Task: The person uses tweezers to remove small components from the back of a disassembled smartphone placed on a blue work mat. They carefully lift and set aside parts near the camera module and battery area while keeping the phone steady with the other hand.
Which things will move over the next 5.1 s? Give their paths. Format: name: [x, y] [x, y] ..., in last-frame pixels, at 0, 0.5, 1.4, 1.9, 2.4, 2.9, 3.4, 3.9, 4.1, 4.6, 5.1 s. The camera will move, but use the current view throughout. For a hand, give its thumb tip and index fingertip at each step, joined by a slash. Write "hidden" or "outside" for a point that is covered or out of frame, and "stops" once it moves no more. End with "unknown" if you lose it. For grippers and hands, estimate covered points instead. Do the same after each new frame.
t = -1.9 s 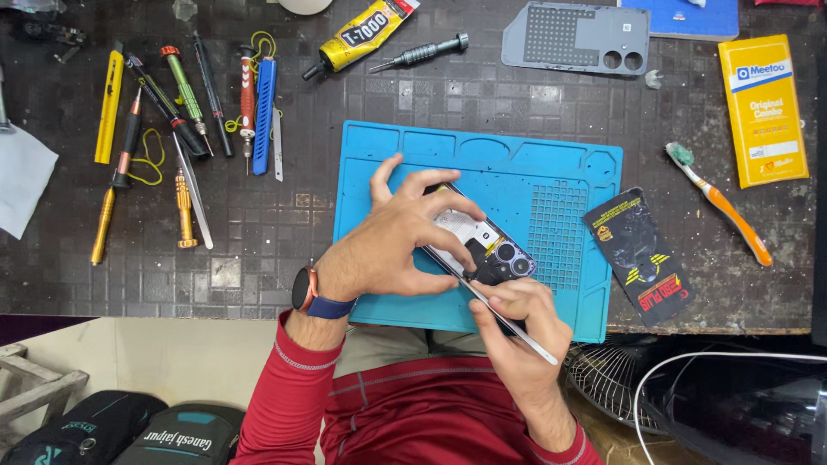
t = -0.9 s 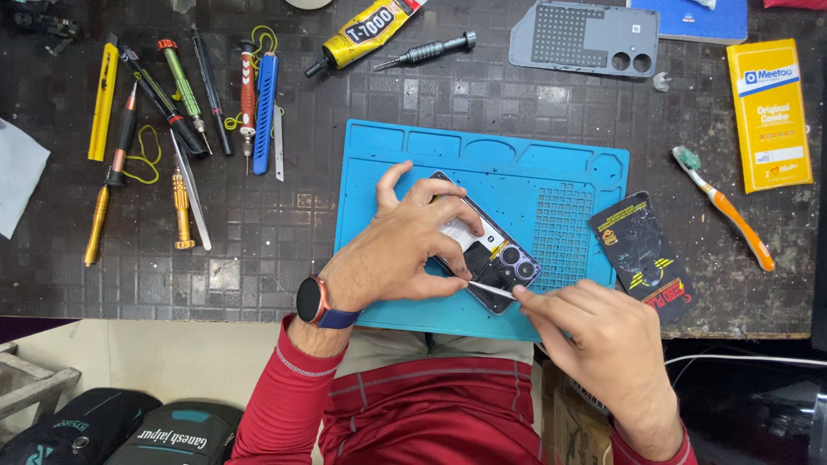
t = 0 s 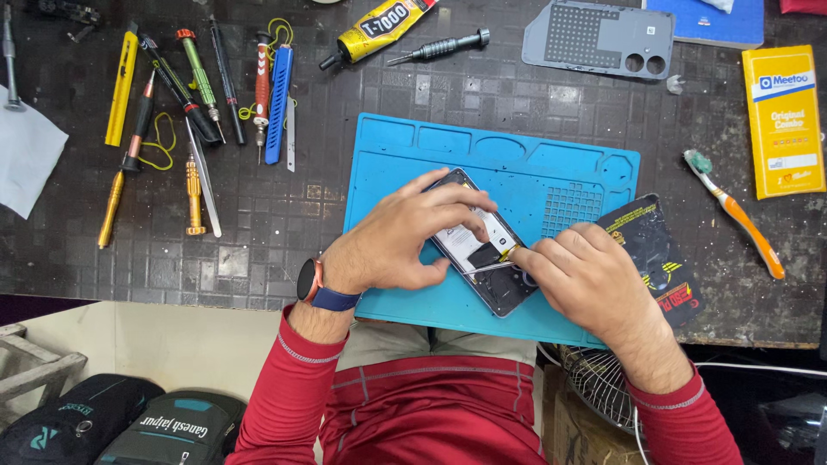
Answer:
silver metal tweezers: [508, 265] [502, 267] [500, 276] [509, 274] [511, 271] [506, 272] [487, 270] [490, 269] stops
left hand: [443, 263]/[479, 237] [426, 234]/[475, 217] [438, 227]/[488, 185] [436, 240]/[486, 186] [497, 343]/[487, 191] [492, 331]/[507, 207] [445, 349]/[490, 213] [409, 243]/[444, 177] [408, 232]/[430, 177] [406, 235]/[445, 197] [408, 235]/[445, 195]
right hand: [533, 266]/[516, 252] [527, 275]/[515, 261] [527, 295]/[514, 272] [538, 285]/[526, 266] [540, 288]/[530, 269] [535, 287]/[523, 269] [510, 283]/[501, 265] [505, 280]/[512, 265] [503, 281]/[508, 265] [506, 275]/[508, 260] [512, 274]/[512, 258]

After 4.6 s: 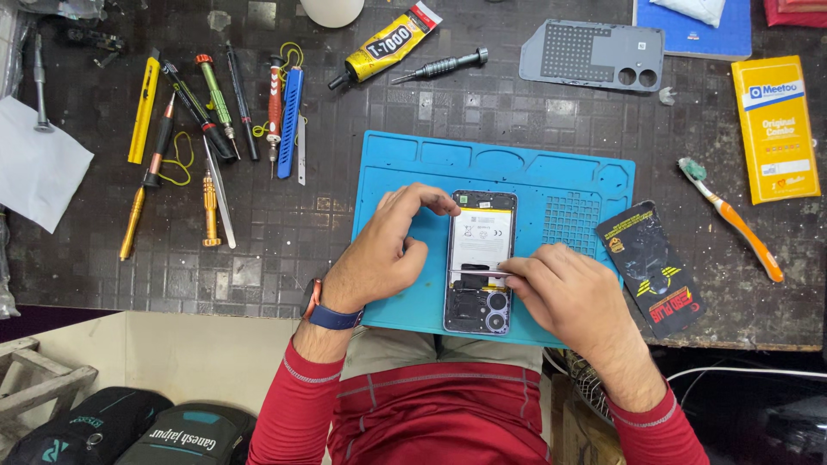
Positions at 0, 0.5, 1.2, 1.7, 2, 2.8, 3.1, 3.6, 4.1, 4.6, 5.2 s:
left hand: [412, 243]/[449, 206] [414, 243]/[449, 204] [415, 242]/[450, 206] [413, 244]/[449, 215] [414, 244]/[451, 215] [417, 244]/[452, 215] [417, 244]/[450, 216] [418, 244]/[451, 215] [416, 240]/[450, 216] [423, 239]/[455, 221] [424, 239]/[457, 222]

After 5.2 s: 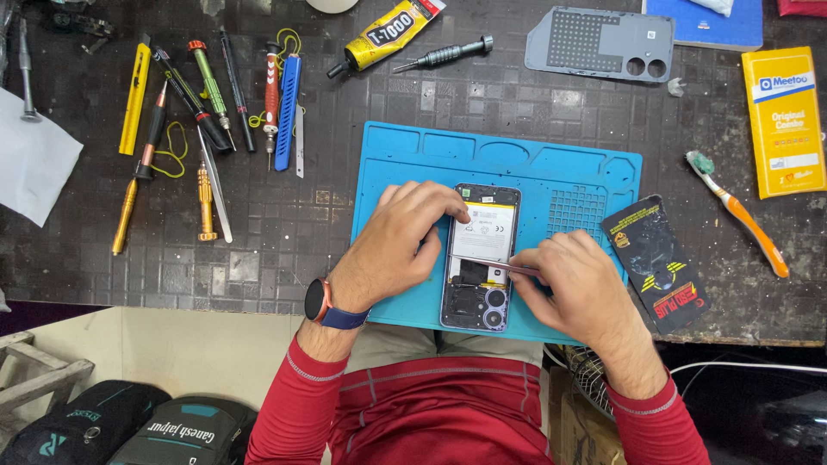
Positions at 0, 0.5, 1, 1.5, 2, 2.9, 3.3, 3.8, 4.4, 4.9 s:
left hand: [425, 234]/[459, 217] [427, 234]/[462, 220] [427, 234]/[461, 222] [427, 234]/[461, 220] [428, 236]/[461, 220] [430, 236]/[463, 220] [428, 237]/[462, 220] [428, 240]/[464, 221] [439, 261]/[467, 233] [431, 262]/[465, 232]

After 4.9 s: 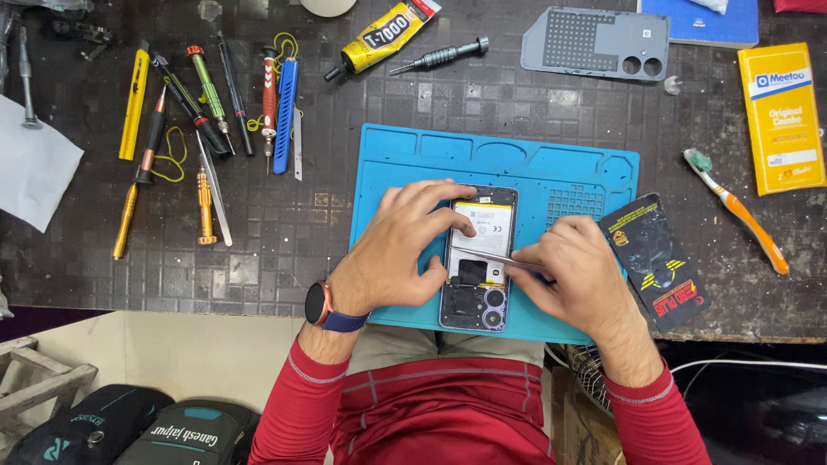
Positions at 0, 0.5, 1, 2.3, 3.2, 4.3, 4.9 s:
left hand: [430, 263]/[463, 232] [428, 265]/[462, 234] [420, 263]/[460, 230] [447, 260]/[460, 238] [415, 238]/[444, 228] stops
right hand: [509, 271]/[520, 261] [511, 271]/[519, 256] [511, 271]/[518, 254] [521, 266]/[519, 243] [521, 266]/[514, 250] [523, 264]/[513, 246] [519, 263]/[523, 250]

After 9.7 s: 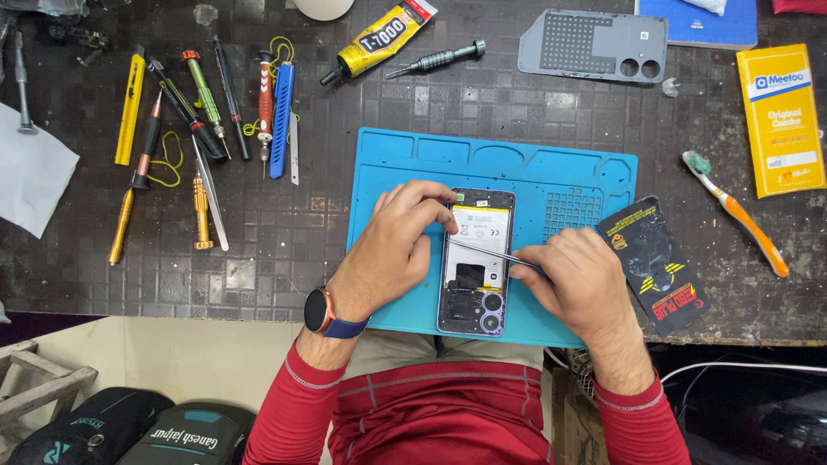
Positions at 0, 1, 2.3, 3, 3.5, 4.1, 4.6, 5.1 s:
right hand: [509, 271]/[522, 256] [510, 276]/[519, 259] [516, 268]/[521, 251] [516, 264]/[524, 248] [517, 267]/[521, 248] [513, 274]/[514, 253] [520, 264]/[506, 245] [514, 264]/[510, 245]

